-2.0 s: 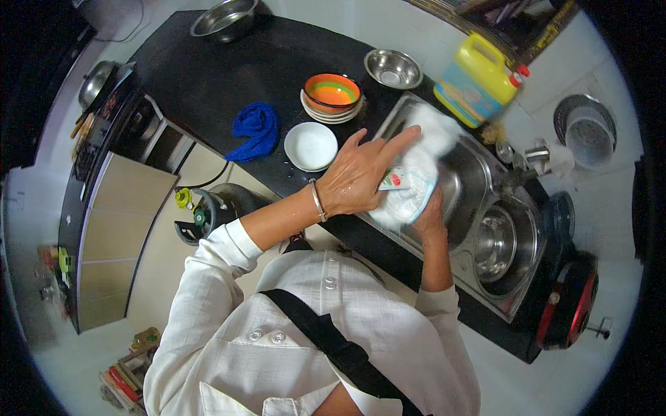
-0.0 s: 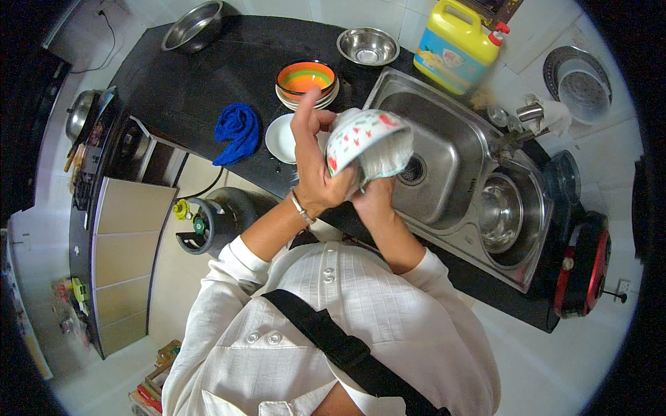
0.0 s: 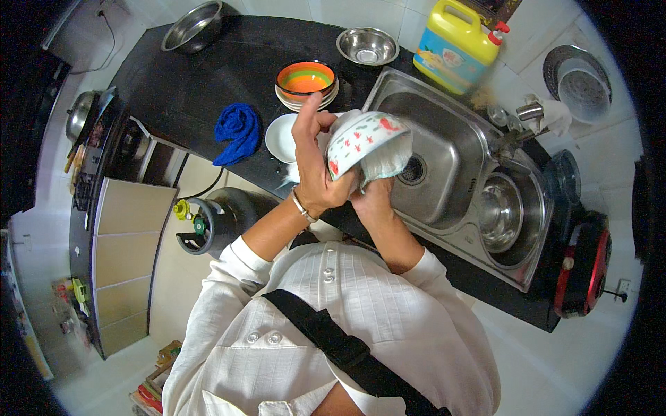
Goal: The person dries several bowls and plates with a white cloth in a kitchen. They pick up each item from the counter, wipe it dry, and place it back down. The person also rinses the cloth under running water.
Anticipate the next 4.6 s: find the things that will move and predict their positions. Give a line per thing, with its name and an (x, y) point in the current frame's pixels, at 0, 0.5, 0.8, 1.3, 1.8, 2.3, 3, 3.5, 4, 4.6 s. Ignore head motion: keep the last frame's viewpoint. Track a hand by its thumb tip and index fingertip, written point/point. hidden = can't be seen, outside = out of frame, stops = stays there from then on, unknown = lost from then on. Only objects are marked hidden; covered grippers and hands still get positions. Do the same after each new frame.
white cloth: (383, 158) (374, 144) (359, 172) (363, 176) (315, 153) (272, 146) (344, 163) (366, 173) (386, 184) (413, 211)
white bowl with small red pattern: (364, 144) (347, 141) (312, 123) (321, 152) (295, 150) (263, 120) (212, 97) (206, 94) (200, 91) (200, 91)
white bowl with red roses and hearts: (284, 137) (284, 137) (284, 137) (284, 137) (284, 137) (284, 137) (284, 137) (284, 137) (291, 135) (284, 124)
left hand: (349, 157)/(313, 94) (330, 154)/(316, 87) (289, 135)/(284, 109) (294, 160)/(298, 154) (274, 142)/(293, 139) (234, 111)/(256, 112) (202, 105)/(205, 102) (195, 98)/(184, 103) (287, 138)/(287, 128) (267, 134)/(284, 103)
right hand: (378, 142)/(376, 125) (354, 139)/(371, 119) (374, 162)/(370, 142) (363, 155)/(346, 144) (306, 163)/(304, 140) (276, 132)/(269, 122) (341, 145)/(359, 131) (381, 146)/(401, 139) (394, 169)/(411, 162) (412, 197)/(426, 186)

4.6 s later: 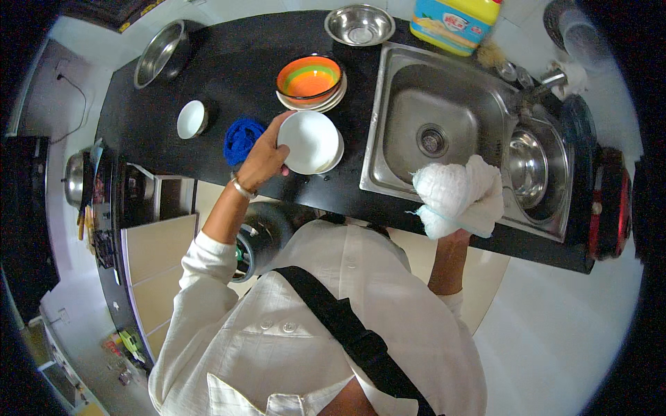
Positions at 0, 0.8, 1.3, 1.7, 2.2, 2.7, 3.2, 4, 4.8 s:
white cloth: (458, 198) (477, 191) (463, 176) (459, 158) (437, 163) (433, 147) (443, 159) (422, 139) (374, 144)
white bowl with red roses and hearts: (308, 141) (466, 167) (475, 171) (446, 159) (453, 158) (420, 154) (390, 115) (399, 153) (360, 140)
left hand: (285, 150)/(293, 111) (431, 164)/(451, 120) (435, 160)/(410, 93) (420, 172)/(427, 85) (411, 163)/(371, 89) (394, 159)/(394, 78) (355, 128)/(364, 111) (376, 123)/(382, 120) (348, 130)/(346, 119)
right hand: (455, 184)/(464, 168) (450, 202)/(463, 177) (427, 165)/(457, 139) (432, 156)/(448, 129) (415, 141)/(427, 118) (416, 159)/(436, 123) (448, 145)/(424, 114) (406, 154)/(409, 136) (355, 169)/(357, 159)

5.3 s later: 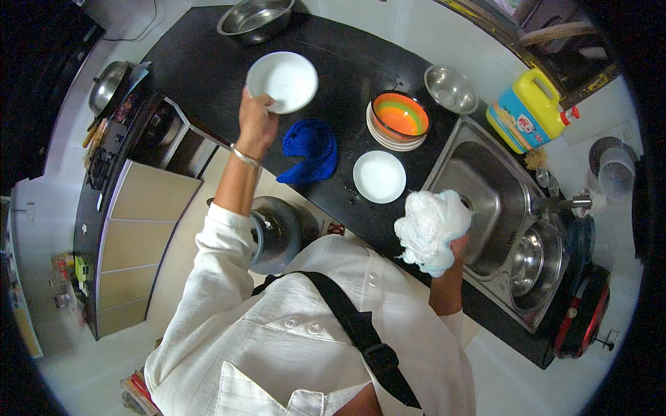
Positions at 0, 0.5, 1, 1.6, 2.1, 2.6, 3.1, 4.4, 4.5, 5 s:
white cloth: (432, 229) (430, 235) (426, 234) (434, 237) (468, 257) (491, 280) (493, 245) (480, 238) (482, 233) (494, 228)
white bowl with red roses and hearts: (282, 82) (260, 89) stops
white bowl with red roses and hearts: (379, 177) (379, 177) (379, 177) (379, 177) (380, 177) (448, 192) (491, 247) (527, 246) (524, 239) (512, 235)
left hand: (274, 101)/(263, 76) (253, 98)/(248, 93) (257, 101)/(255, 99) (254, 84)/(235, 83) (369, 182)/(371, 168) (435, 174)/(444, 155) (475, 241)/(498, 217) (484, 231)/(504, 174) (482, 230)/(503, 170) (475, 218)/(497, 153)
right hand: (462, 211)/(435, 200) (451, 220)/(437, 211) (462, 233)/(443, 212) (466, 242)/(454, 217) (471, 254)/(497, 236) (493, 274)/(513, 263) (472, 251)/(494, 235) (483, 223)/(486, 206) (467, 215)/(491, 207) (478, 222)/(499, 207)

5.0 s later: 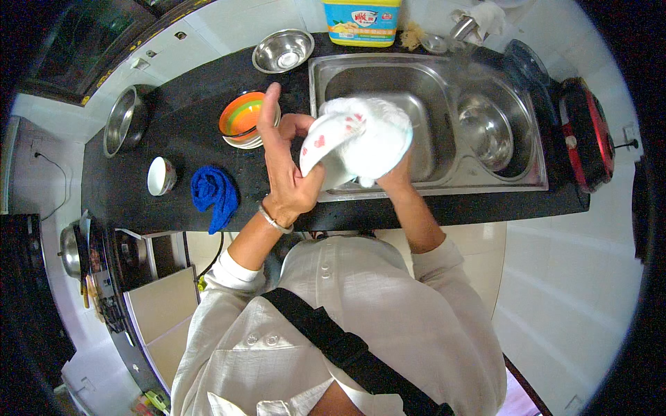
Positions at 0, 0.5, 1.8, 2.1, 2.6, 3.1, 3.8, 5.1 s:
white cloth: (375, 140) (343, 145) (397, 136) (330, 142) (299, 147) (304, 196) (315, 202) (354, 197)
white bowl with red roses and hearts: (335, 149) (324, 172) (310, 144) (322, 148) (293, 157) (174, 151) (158, 175) (153, 176)
left hand: (318, 157)/(273, 89) (316, 169)/(312, 103) (282, 143)/(294, 133) (297, 141)/(306, 132) (271, 152)/(278, 139) (164, 168)/(163, 159) (154, 186)/(158, 185) (240, 122)/(225, 128)
right hand: (350, 150)/(363, 117) (340, 154)/(338, 130) (361, 139)/(365, 121) (320, 160)/(317, 153) (291, 169)/(290, 157) (301, 177)/(288, 166) (317, 175)/(306, 179) (349, 172)/(349, 164)

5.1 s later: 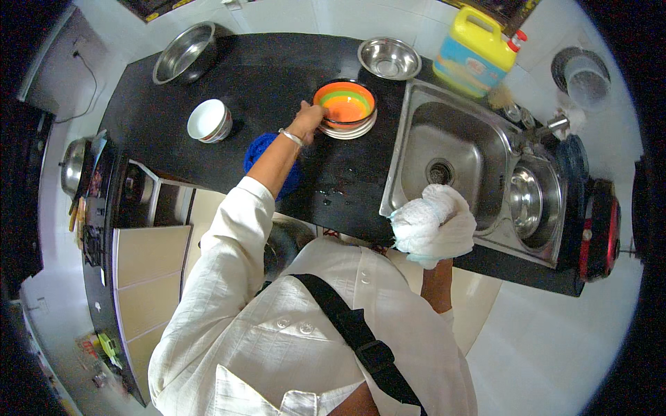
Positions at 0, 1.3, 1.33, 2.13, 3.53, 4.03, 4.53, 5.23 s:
white cloth: (433, 225) (512, 246) (514, 245) (480, 196) (459, 176) (453, 175) (464, 177) (460, 207)
orange bowl with green stripe: (344, 104) (459, 152) (462, 153) (496, 175) (452, 199) (474, 153) (442, 180) (423, 174)
left hand: (327, 105)/(302, 103) (421, 158)/(463, 130) (421, 160)/(466, 135) (449, 180)/(456, 117) (428, 189)/(449, 130) (432, 158)/(416, 93) (415, 171)/(429, 128) (395, 172)/(407, 172)
right hand: (439, 201)/(437, 193) (512, 230)/(520, 218) (511, 229)/(520, 217) (481, 175)/(479, 151) (456, 192)/(459, 161) (453, 163)/(451, 155) (449, 176)/(454, 155) (446, 175)/(457, 164)

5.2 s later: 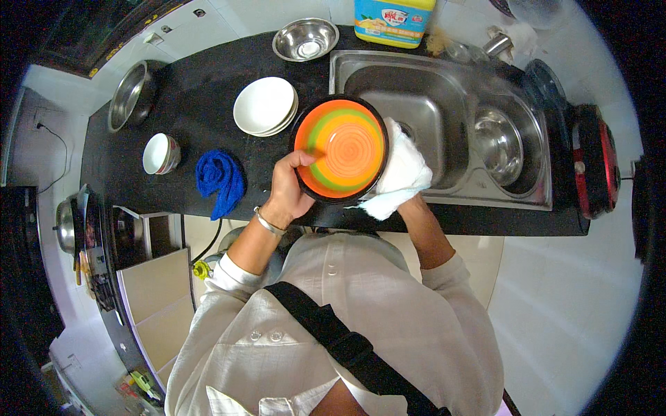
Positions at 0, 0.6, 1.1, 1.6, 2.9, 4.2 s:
white cloth: (401, 172) (350, 169) (342, 170) (351, 194) (377, 201) (458, 223)
orange bowl with green stripe: (339, 149) (353, 154) (317, 157) (210, 150) (197, 114) (190, 115)
left hand: (312, 155)/(328, 151) (318, 142)/(331, 136) (310, 153)/(313, 137) (209, 162)/(219, 152) (206, 130)/(202, 132) (249, 114)/(248, 108)
right hand: (373, 142)/(385, 126) (345, 178)/(340, 172) (329, 179)/(330, 173) (376, 166)/(338, 170) (374, 207)/(375, 173) (437, 210)/(448, 185)

